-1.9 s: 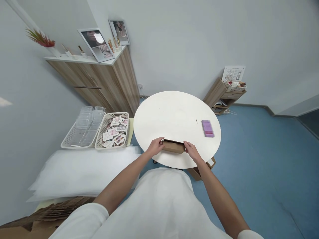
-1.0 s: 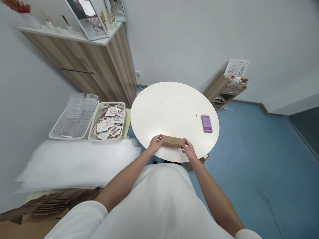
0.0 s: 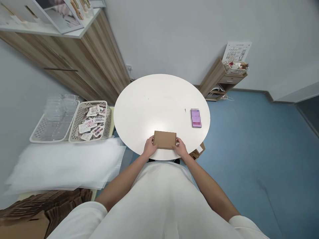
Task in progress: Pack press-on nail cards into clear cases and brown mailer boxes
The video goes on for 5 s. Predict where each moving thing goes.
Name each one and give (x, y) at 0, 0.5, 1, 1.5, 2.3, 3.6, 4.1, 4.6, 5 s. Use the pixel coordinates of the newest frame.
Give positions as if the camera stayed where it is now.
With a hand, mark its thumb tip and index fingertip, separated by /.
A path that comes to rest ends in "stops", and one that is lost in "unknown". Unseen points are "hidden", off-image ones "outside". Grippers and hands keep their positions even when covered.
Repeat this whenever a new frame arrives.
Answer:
brown cardboard mailer box: (165, 139) (196, 151) (206, 149) (200, 148) stops
pink press-on nail card: hidden (207, 132) (215, 140) (118, 130) hidden hidden hidden (95, 150) (135, 152)
left hand: (157, 145)/(155, 136) (202, 155)/(200, 145) (216, 155)/(212, 143) (196, 154)/(194, 148) (105, 157)/(104, 151) (91, 132)/(85, 131) (73, 142)/(77, 140) (91, 157)/(96, 156) (129, 154)/(133, 153)
right hand: (174, 146)/(176, 137) (214, 158)/(217, 152) (223, 160)/(227, 157) (210, 157)/(212, 151) (125, 145)/(126, 143) (95, 127)/(87, 121) (84, 137)/(70, 131) (101, 152)/(97, 139) (139, 148)/(140, 148)

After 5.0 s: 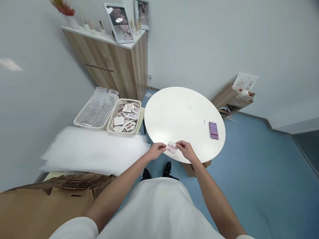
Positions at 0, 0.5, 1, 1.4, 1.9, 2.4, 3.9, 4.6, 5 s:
pink press-on nail card: (171, 148) (193, 142) (198, 141) (191, 140) (174, 136) (155, 131) (153, 124) stops
left hand: (168, 149)/(169, 148) (189, 148)/(188, 149) (191, 140)/(189, 143) (187, 144)/(183, 139) (171, 142)/(168, 135) (155, 138)/(151, 131) (152, 132)/(150, 124) (152, 145)/(150, 140) (153, 154)/(151, 151)
right hand: (177, 144)/(175, 145) (199, 144)/(198, 146) (202, 140)/(200, 141) (195, 141)/(193, 142) (178, 139)/(177, 136) (158, 137)/(159, 131) (154, 132)/(158, 124) (172, 145)/(170, 139) (168, 153)/(165, 150)

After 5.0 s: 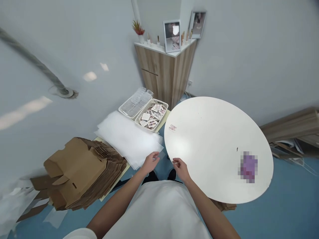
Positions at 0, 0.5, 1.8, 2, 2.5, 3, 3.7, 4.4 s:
clear hinged plastic case: hidden hidden (135, 101) (136, 100) (133, 101) (131, 131) (174, 172) (213, 165)
left hand: (160, 158)/(160, 154) (137, 157)/(138, 152) (134, 105)/(131, 98) (134, 104)/(133, 98) (132, 106)/(130, 99) (127, 131)/(127, 127) (173, 166)/(177, 150) (210, 158)/(207, 156)
right hand: (175, 164)/(173, 160) (149, 156)/(149, 152) (137, 102)/(141, 99) (135, 103)/(141, 99) (134, 104)/(139, 99) (136, 133)/(140, 129) (181, 168)/(183, 162) (221, 171)/(221, 171)

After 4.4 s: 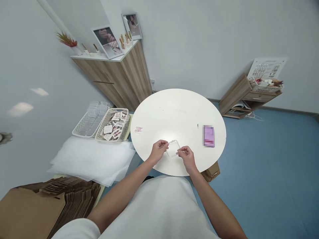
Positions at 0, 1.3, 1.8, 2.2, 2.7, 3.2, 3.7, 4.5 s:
clear hinged plastic case: (172, 149) (180, 146) (181, 146) (180, 144) (176, 146) (175, 146) (175, 139) (176, 137)
left hand: (168, 144)/(168, 143) (178, 155)/(177, 138) (178, 154)/(177, 139) (174, 153)/(174, 147) (172, 156)/(170, 149) (170, 156)/(169, 150) (171, 150)/(170, 144) (163, 151)/(162, 144)
right hand: (179, 151)/(181, 150) (184, 155)/(183, 145) (185, 156)/(184, 145) (186, 141)/(183, 142) (182, 151)/(183, 146) (179, 158)/(180, 150) (178, 151)/(179, 144) (179, 150)/(182, 145)

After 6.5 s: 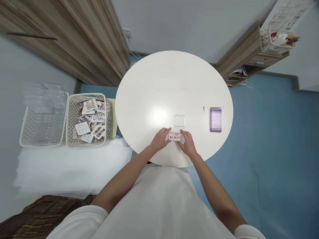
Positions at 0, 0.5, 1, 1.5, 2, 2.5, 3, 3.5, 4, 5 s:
pink press-on nail card: (175, 135) (180, 131) (180, 133) (180, 136) (179, 147) (172, 154) (171, 155) (176, 147) (164, 140) (124, 116)
clear hinged plastic case: (179, 124) (179, 126) (179, 128) (179, 130) (179, 139) (174, 147) (171, 152) (175, 145) (164, 140) (125, 116)
left hand: (170, 140)/(172, 128) (175, 138)/(176, 126) (175, 140)/(172, 127) (175, 138)/(172, 133) (175, 148)/(173, 143) (165, 154)/(167, 148) (165, 154)/(167, 147) (168, 150)/(169, 144) (160, 147)/(157, 141) (123, 123)/(122, 117)
right hand: (178, 140)/(180, 129) (182, 138)/(182, 127) (182, 141)/(182, 128) (184, 137)/(184, 127) (186, 139)/(184, 133) (182, 148)/(182, 143) (180, 155)/(180, 145) (182, 150)/(183, 142) (170, 143)/(172, 136) (130, 122)/(133, 114)

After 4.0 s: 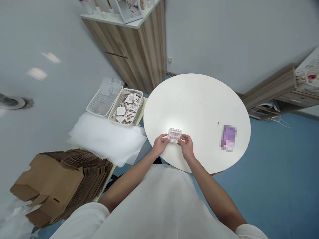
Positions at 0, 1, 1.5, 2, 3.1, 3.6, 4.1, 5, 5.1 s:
pink press-on nail card: (174, 135) (150, 112) stops
clear hinged plastic case: (174, 135) (150, 111) stops
white foam sheet: (109, 139) (109, 139) (109, 139) (109, 139) (108, 137) (104, 137) (102, 139) (170, 129) (174, 129)
left hand: (170, 140)/(168, 136) (147, 116)/(147, 112) (148, 116)/(147, 111) (147, 122)/(141, 115) (121, 147)/(118, 146) (111, 144)/(115, 146) unknown
right hand: (179, 139)/(181, 136) (152, 116)/(156, 112) (151, 117)/(156, 112) (150, 123)/(160, 116) (124, 142)/(125, 133) (117, 153)/(113, 146) (112, 139)/(108, 138) (190, 138)/(190, 130) (195, 141)/(196, 132)

